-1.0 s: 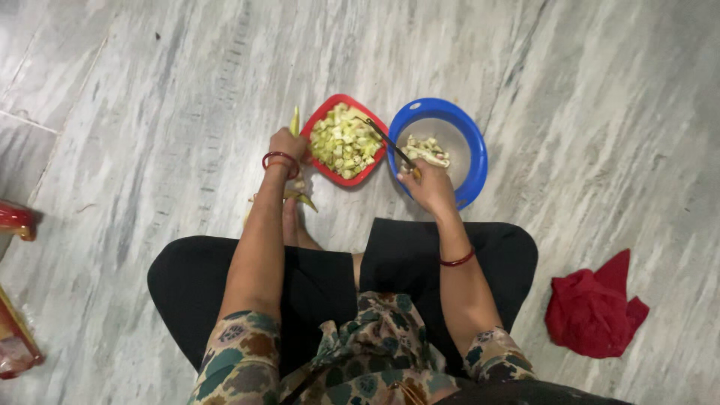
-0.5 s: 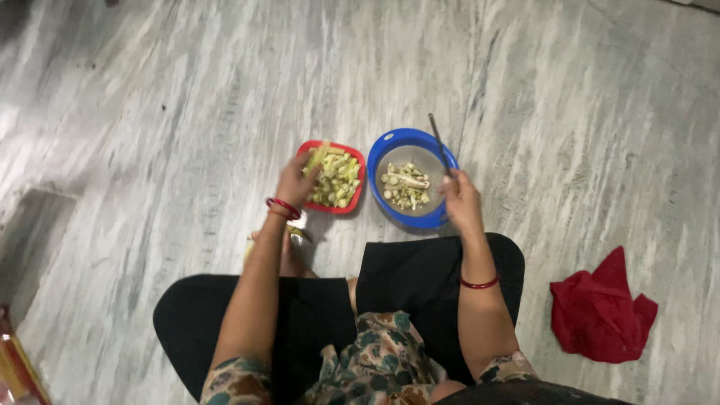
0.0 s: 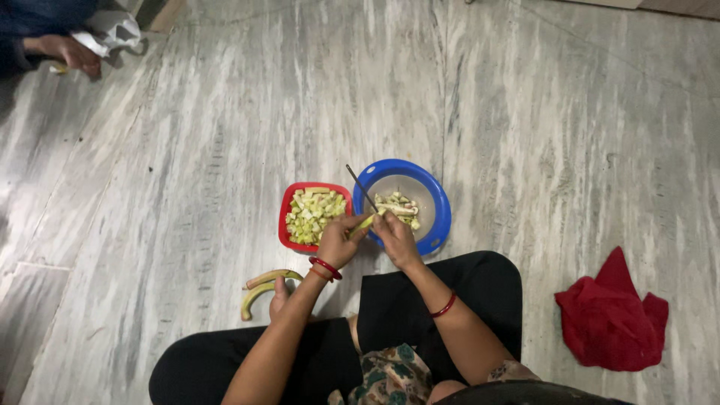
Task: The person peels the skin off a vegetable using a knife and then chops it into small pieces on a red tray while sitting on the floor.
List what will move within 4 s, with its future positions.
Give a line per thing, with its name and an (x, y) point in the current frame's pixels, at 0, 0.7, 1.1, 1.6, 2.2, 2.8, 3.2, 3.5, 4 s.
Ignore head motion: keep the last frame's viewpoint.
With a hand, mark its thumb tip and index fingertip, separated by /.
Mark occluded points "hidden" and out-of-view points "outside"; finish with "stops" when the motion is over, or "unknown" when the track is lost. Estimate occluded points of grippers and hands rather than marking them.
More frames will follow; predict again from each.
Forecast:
black-bladed knife: (363, 191) (400, 207) (391, 185) (398, 206) (398, 189) (397, 187) (383, 185) (365, 188) (333, 208)
long pale green vegetable piece: (362, 226) (360, 210) (359, 206) (363, 210) (360, 207) (368, 211) stops
left hand: (365, 230)/(367, 214) (346, 209)/(343, 196) (341, 210)/(337, 199) (349, 216)/(346, 205) (337, 213)/(336, 204) (346, 218)/(343, 210) (355, 224)/(352, 217) (354, 224)/(349, 217) (353, 226)/(346, 220)
right hand: (376, 216)/(375, 225) (403, 206)/(390, 222) (398, 206)/(386, 216) (399, 207)/(389, 217) (405, 209)/(394, 208) (404, 209)/(401, 203) (388, 215)/(384, 212) (373, 219)/(370, 218) (355, 238)/(352, 235)

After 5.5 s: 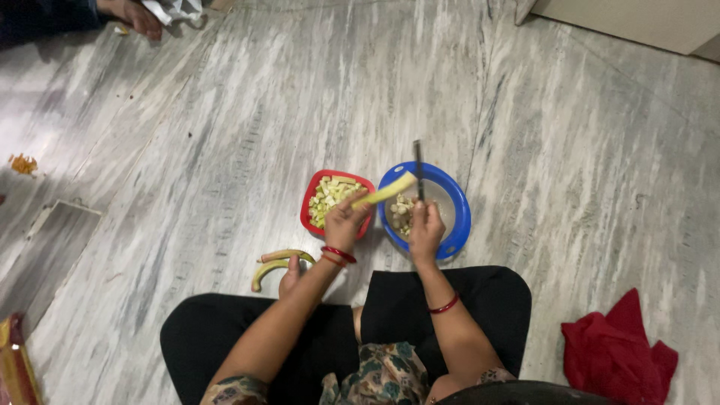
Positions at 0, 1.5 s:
long pale green vegetable piece: (384, 192) (344, 209)
left hand: (369, 207)/(366, 192) (329, 224)/(324, 215)
right hand: (418, 203)/(413, 203) (344, 210)/(347, 230)

